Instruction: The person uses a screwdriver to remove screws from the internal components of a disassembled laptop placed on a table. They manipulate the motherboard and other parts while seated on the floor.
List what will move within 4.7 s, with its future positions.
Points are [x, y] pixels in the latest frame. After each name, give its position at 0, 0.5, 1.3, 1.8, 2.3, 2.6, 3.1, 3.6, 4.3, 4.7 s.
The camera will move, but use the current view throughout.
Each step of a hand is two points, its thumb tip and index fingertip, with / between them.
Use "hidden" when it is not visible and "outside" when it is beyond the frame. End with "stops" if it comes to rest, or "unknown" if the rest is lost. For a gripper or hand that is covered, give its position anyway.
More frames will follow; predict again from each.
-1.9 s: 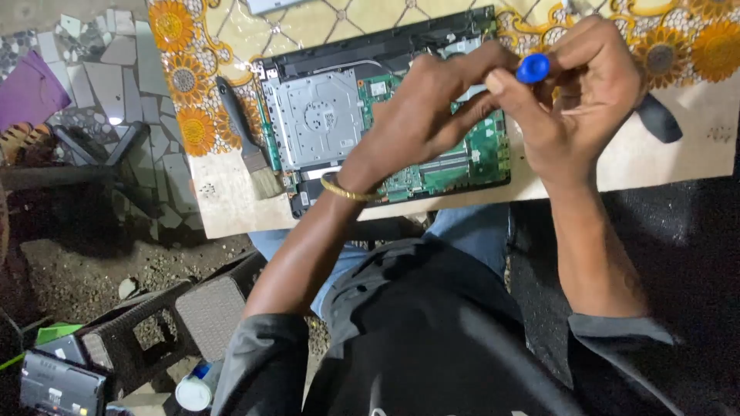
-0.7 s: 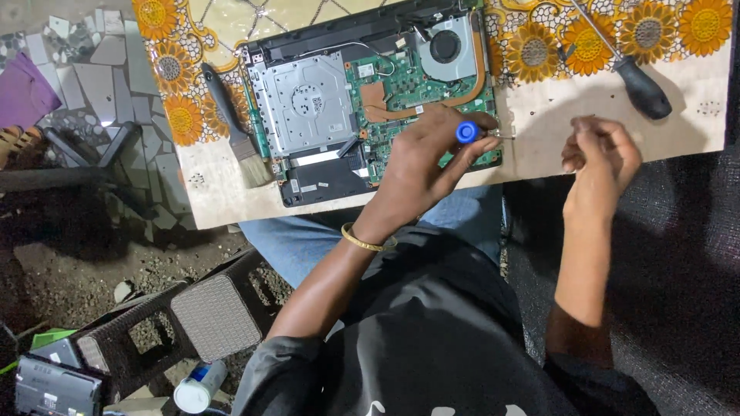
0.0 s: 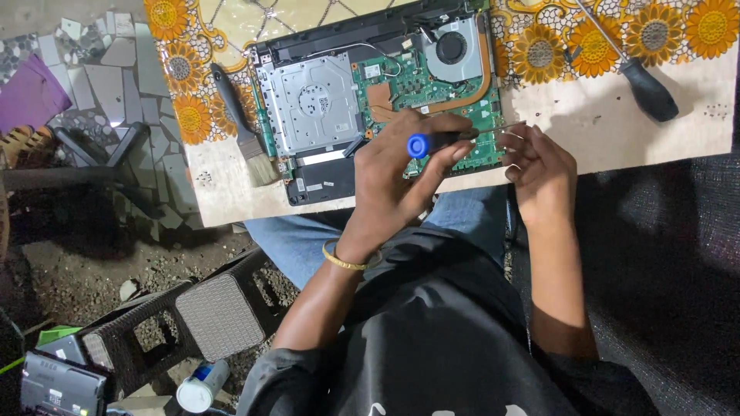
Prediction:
black precision screwdriver with blue cap: [456, 136] [412, 143] [400, 159] [368, 185] [370, 198] [376, 200] [380, 203] [367, 202] [364, 201] [359, 205]
left hand: [465, 151]/[464, 136] [397, 159]/[401, 150] [392, 173]/[398, 150] [361, 204]/[367, 185] [363, 223]/[367, 206] [367, 228]/[371, 211] [372, 233]/[377, 216] [353, 228]/[358, 211] [350, 228]/[355, 211] [343, 231]/[348, 217]
right hand: [534, 132]/[513, 130] [528, 122]/[521, 112] [520, 116]/[509, 114] [474, 103]/[456, 99] [481, 101]/[467, 94] [488, 101]/[475, 94] [491, 96]/[478, 90] [488, 98]/[477, 95] [484, 104]/[471, 94] [491, 102]/[477, 97]

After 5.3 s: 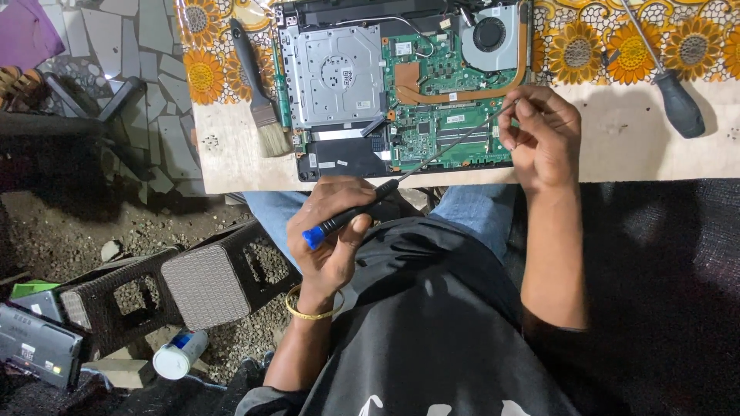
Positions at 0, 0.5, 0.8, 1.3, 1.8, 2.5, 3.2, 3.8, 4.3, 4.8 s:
black precision screwdriver with blue cap: [386, 190] [387, 189] [392, 188] [384, 184] [363, 137] [378, 132] [379, 139] [375, 159] [385, 163] [388, 164]
left hand: [364, 214]/[370, 197] [364, 213]/[370, 194] [370, 213]/[377, 195] [367, 209]/[370, 195] [353, 149]/[360, 133] [369, 143]/[381, 126] [372, 148]/[385, 131] [362, 170]/[372, 150] [368, 176]/[378, 157] [374, 178]/[384, 159]
right hand: [519, 102]/[512, 96] [517, 108]/[510, 103] [516, 111]/[505, 101] [523, 98]/[502, 82] [515, 98]/[509, 97] [508, 100]/[502, 101] [507, 101]/[501, 100] [469, 118]/[457, 117] [482, 104]/[471, 113] [488, 100]/[476, 114]

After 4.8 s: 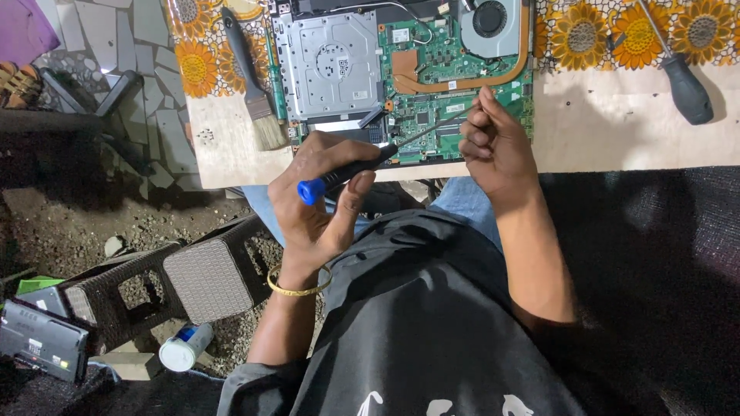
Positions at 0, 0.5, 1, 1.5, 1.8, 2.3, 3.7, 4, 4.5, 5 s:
black precision screwdriver with blue cap: [382, 156] [389, 161] [405, 170] [392, 163] [392, 162] [384, 156] [442, 87] [469, 75] [479, 46] [499, 51]
left hand: [367, 170]/[377, 150] [381, 179]/[388, 156] [401, 194]/[408, 174] [385, 187]/[392, 166] [386, 184]/[393, 163] [380, 177]/[389, 156] [446, 100]/[453, 71] [482, 90]/[470, 77] [475, 74]/[484, 40] [483, 74]/[483, 47]
right hand: [488, 88]/[476, 103] [492, 90]/[480, 103] [494, 89]/[476, 99] [487, 89]/[461, 91] [482, 92]/[466, 91] [492, 95]/[475, 91] [465, 116]/[464, 54] [440, 75]/[466, 15] [478, 58]/[468, 22] [459, 51]/[522, 28]

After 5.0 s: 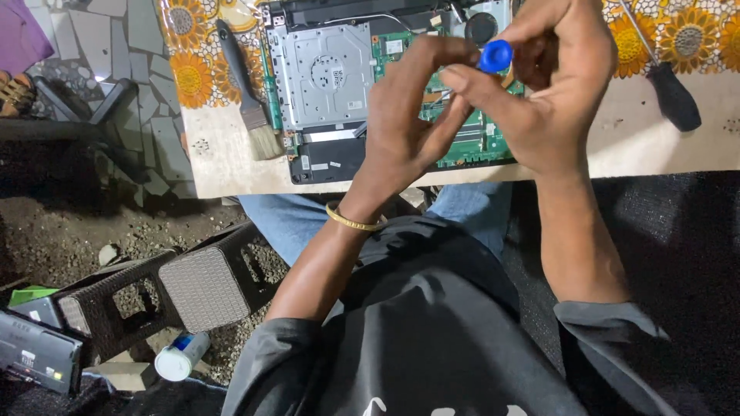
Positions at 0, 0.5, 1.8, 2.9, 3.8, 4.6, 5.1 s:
black precision screwdriver with blue cap: [488, 65] [482, 64] [483, 127] [436, 152] [419, 153] [382, 170] [376, 171]
left hand: [473, 87]/[472, 61] [471, 87]/[485, 43] [492, 142]/[497, 117] [431, 169]/[436, 145] [415, 162]/[415, 145] [375, 184]/[378, 166] [369, 187]/[372, 170]
right hand: [449, 65]/[509, 43] [459, 70]/[478, 50] [506, 162]/[501, 169] [548, 104]/[541, 102] [540, 107]/[533, 108] [506, 105]/[497, 105] [504, 101]/[488, 99]

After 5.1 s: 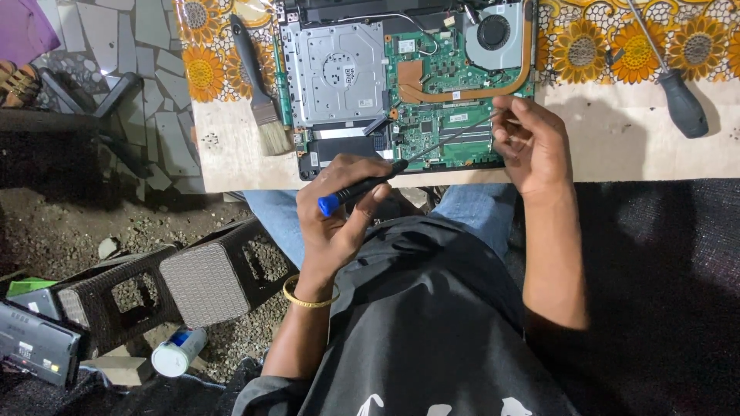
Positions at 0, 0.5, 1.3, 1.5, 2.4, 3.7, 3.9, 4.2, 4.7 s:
black precision screwdriver with blue cap: [393, 170] [359, 94] [367, 72] [371, 70] [453, 4] outside [480, 10] [490, 7] [476, 6]
left hand: [385, 185]/[389, 169] [363, 95]/[349, 86] [378, 73]/[365, 63] [385, 69]/[374, 60] [450, 35]/[448, 3] [474, 26]/outside [479, 29]/[478, 6] [474, 32]/[472, 11] [463, 29]/[470, 20]
right hand: [515, 104]/[499, 102] [516, 105]/[504, 105] [515, 110]/[503, 108] [515, 109]/[502, 110] [424, 16]/outside [459, 9]/outside [462, 27]/outside [464, 14]/outside [456, 2]/outside

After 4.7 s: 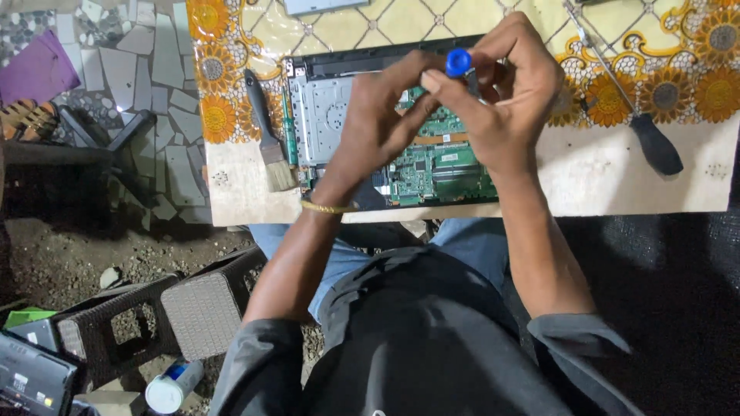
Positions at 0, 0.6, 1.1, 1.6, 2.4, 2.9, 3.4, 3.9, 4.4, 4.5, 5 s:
black precision screwdriver with blue cap: [456, 68] [348, 162] [473, 176] [470, 183] [470, 176] [467, 192] [460, 197] [455, 206] [461, 209] [457, 210] [434, 205]
left hand: [445, 87]/[452, 79] [354, 156]/[356, 150] [466, 195]/[477, 173] [467, 202]/[477, 183] [464, 197]/[475, 178] [453, 216]/[466, 194] [446, 220]/[459, 198] [439, 226]/[454, 204] [447, 232]/[460, 209] [442, 234]/[453, 214] [421, 230]/[429, 207]
right hand: [439, 65]/[474, 63] [565, 165]/[567, 172] [581, 167]/[585, 176] [583, 165]/[585, 175] [580, 165]/[581, 175] [544, 114]/[540, 111] [560, 140]/[554, 138] [551, 121]/[540, 123] [560, 122]/[548, 122] [561, 126]/[556, 129] [528, 166]/[528, 156]

